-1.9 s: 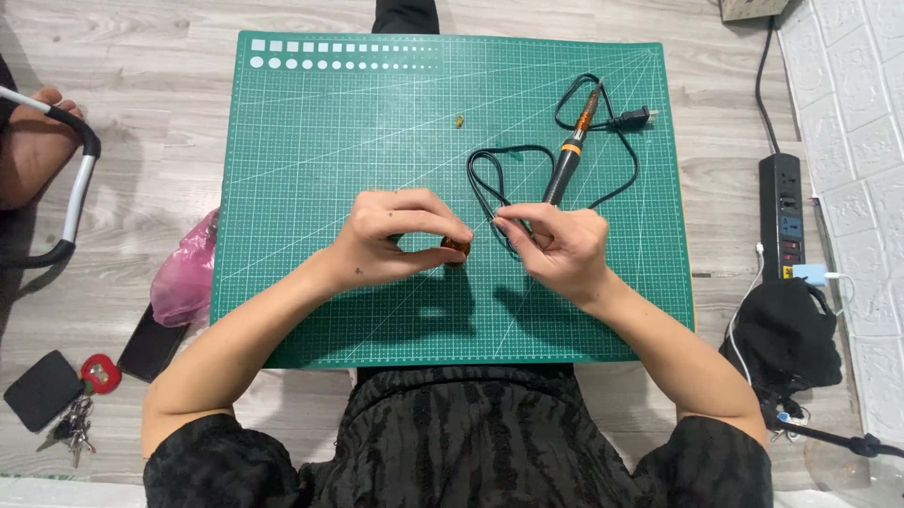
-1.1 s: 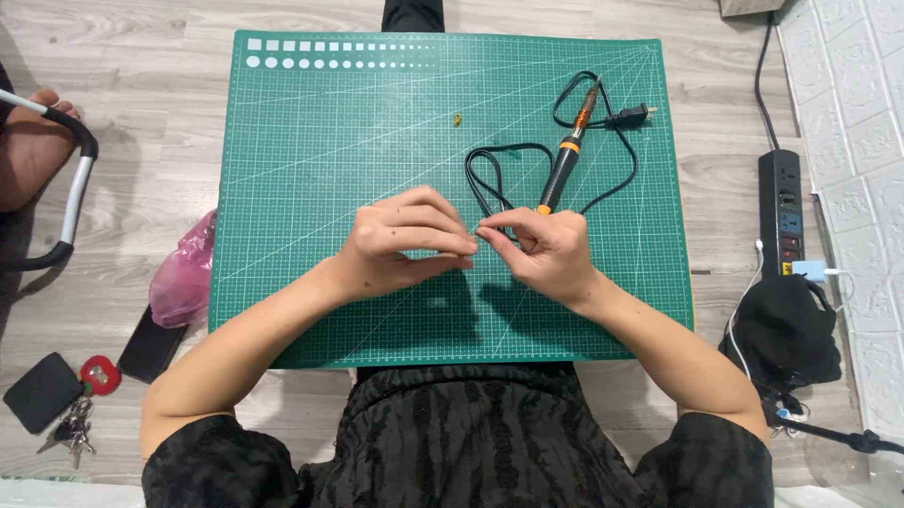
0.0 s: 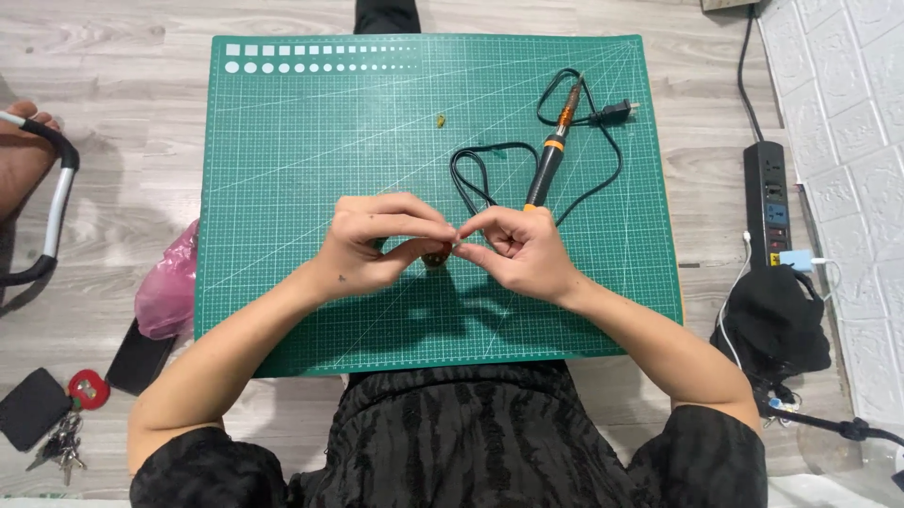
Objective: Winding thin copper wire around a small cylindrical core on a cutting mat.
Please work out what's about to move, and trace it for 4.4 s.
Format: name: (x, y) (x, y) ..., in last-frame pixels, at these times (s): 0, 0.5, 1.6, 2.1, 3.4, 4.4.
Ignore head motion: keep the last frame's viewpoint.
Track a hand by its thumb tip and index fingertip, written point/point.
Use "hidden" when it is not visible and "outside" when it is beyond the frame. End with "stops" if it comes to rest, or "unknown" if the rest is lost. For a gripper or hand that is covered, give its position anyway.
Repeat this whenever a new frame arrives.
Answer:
left hand: (441, 240)/(450, 243) (445, 233)/(461, 241) (447, 252)/(450, 260) (453, 256)/(453, 259) (457, 248)/(456, 253) (446, 235)/(452, 238)
right hand: (459, 248)/(458, 239) (457, 248)/(444, 228) (458, 252)/(449, 232) (450, 252)/(445, 235) (466, 238)/(447, 227) (462, 242)/(448, 222)

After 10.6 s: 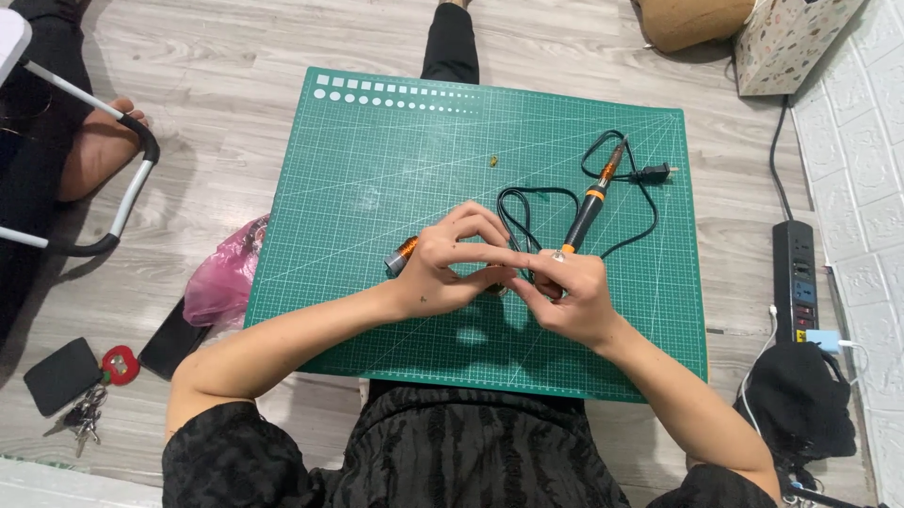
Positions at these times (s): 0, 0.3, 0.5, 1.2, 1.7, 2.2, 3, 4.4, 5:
left hand: (517, 270)/(520, 267) (509, 265)/(519, 266) (508, 267)/(522, 271) (514, 275)/(520, 273) (507, 270)/(518, 277) (515, 290)/(524, 284) (511, 285)/(522, 281) stops

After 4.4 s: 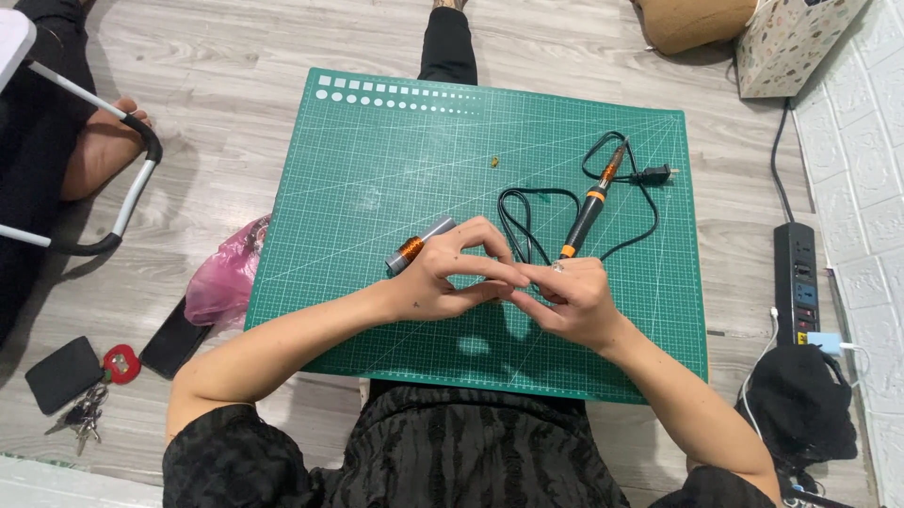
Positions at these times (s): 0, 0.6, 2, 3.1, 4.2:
left hand: (513, 287)/(521, 286) (512, 284)/(521, 282) (504, 276)/(522, 281) (521, 290)/(525, 286) (519, 281)/(532, 258)

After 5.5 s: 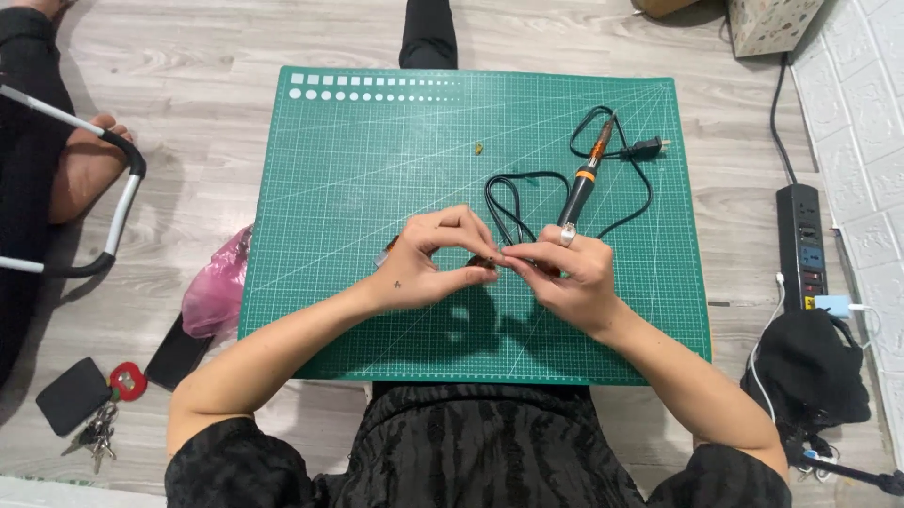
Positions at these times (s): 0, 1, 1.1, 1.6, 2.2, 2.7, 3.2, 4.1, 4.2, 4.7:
black and orange cylindrical tool wound with copper wire: (480, 265) (479, 265) (483, 267) (479, 258) (479, 267) (479, 265) (481, 267) (484, 259) (486, 258) (487, 241)
left hand: (496, 273)/(497, 263) (486, 271)/(503, 261) (489, 271)/(506, 260) (488, 253)/(506, 243) (494, 276)/(504, 266) (486, 260)/(498, 260) (496, 283)/(508, 271) (421, 168)/(430, 190) (399, 144)/(415, 173) (309, 108)/(365, 168)
right hand: (508, 251)/(504, 252) (503, 258)/(496, 240) (503, 257)/(497, 239) (502, 258)/(499, 240) (498, 265)/(510, 256) (502, 261)/(505, 248) (502, 267)/(497, 244) (516, 249)/(505, 233) (516, 246)/(505, 231) (515, 234)/(506, 217)

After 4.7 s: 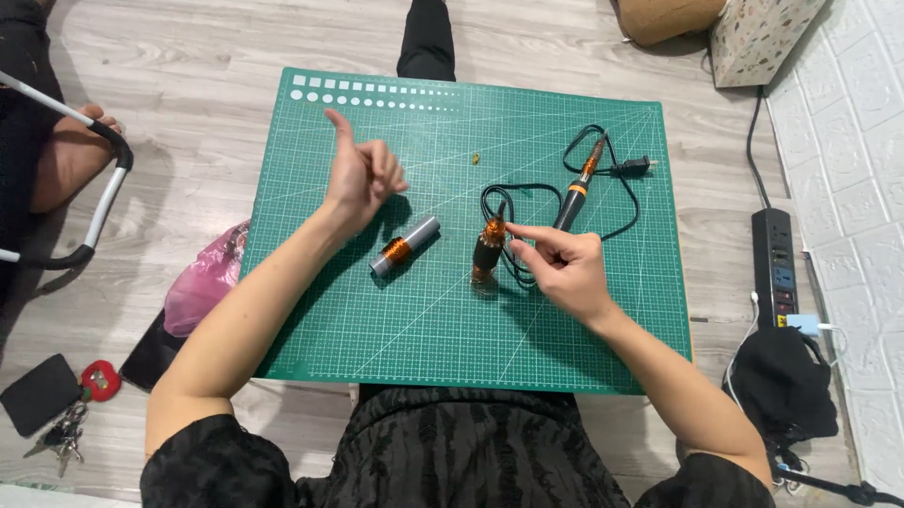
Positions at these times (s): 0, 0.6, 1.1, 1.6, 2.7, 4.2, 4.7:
black and orange cylindrical tool wound with copper wire: (487, 250) (507, 247) (502, 245) (503, 241) (494, 215) (499, 238) (490, 214)
left hand: (322, 112)/(371, 174) (480, 263)/(509, 217) (505, 245)/(501, 220) (514, 247)/(510, 205) (511, 245)/(536, 207) (520, 241)/(533, 224) (494, 208)/(500, 189)
right hand: (514, 245)/(507, 228) (521, 244)/(503, 234) (542, 224)/(507, 211) (574, 220)/(545, 208) (562, 227)/(539, 216) (542, 232)/(560, 240) (541, 227)/(524, 223)

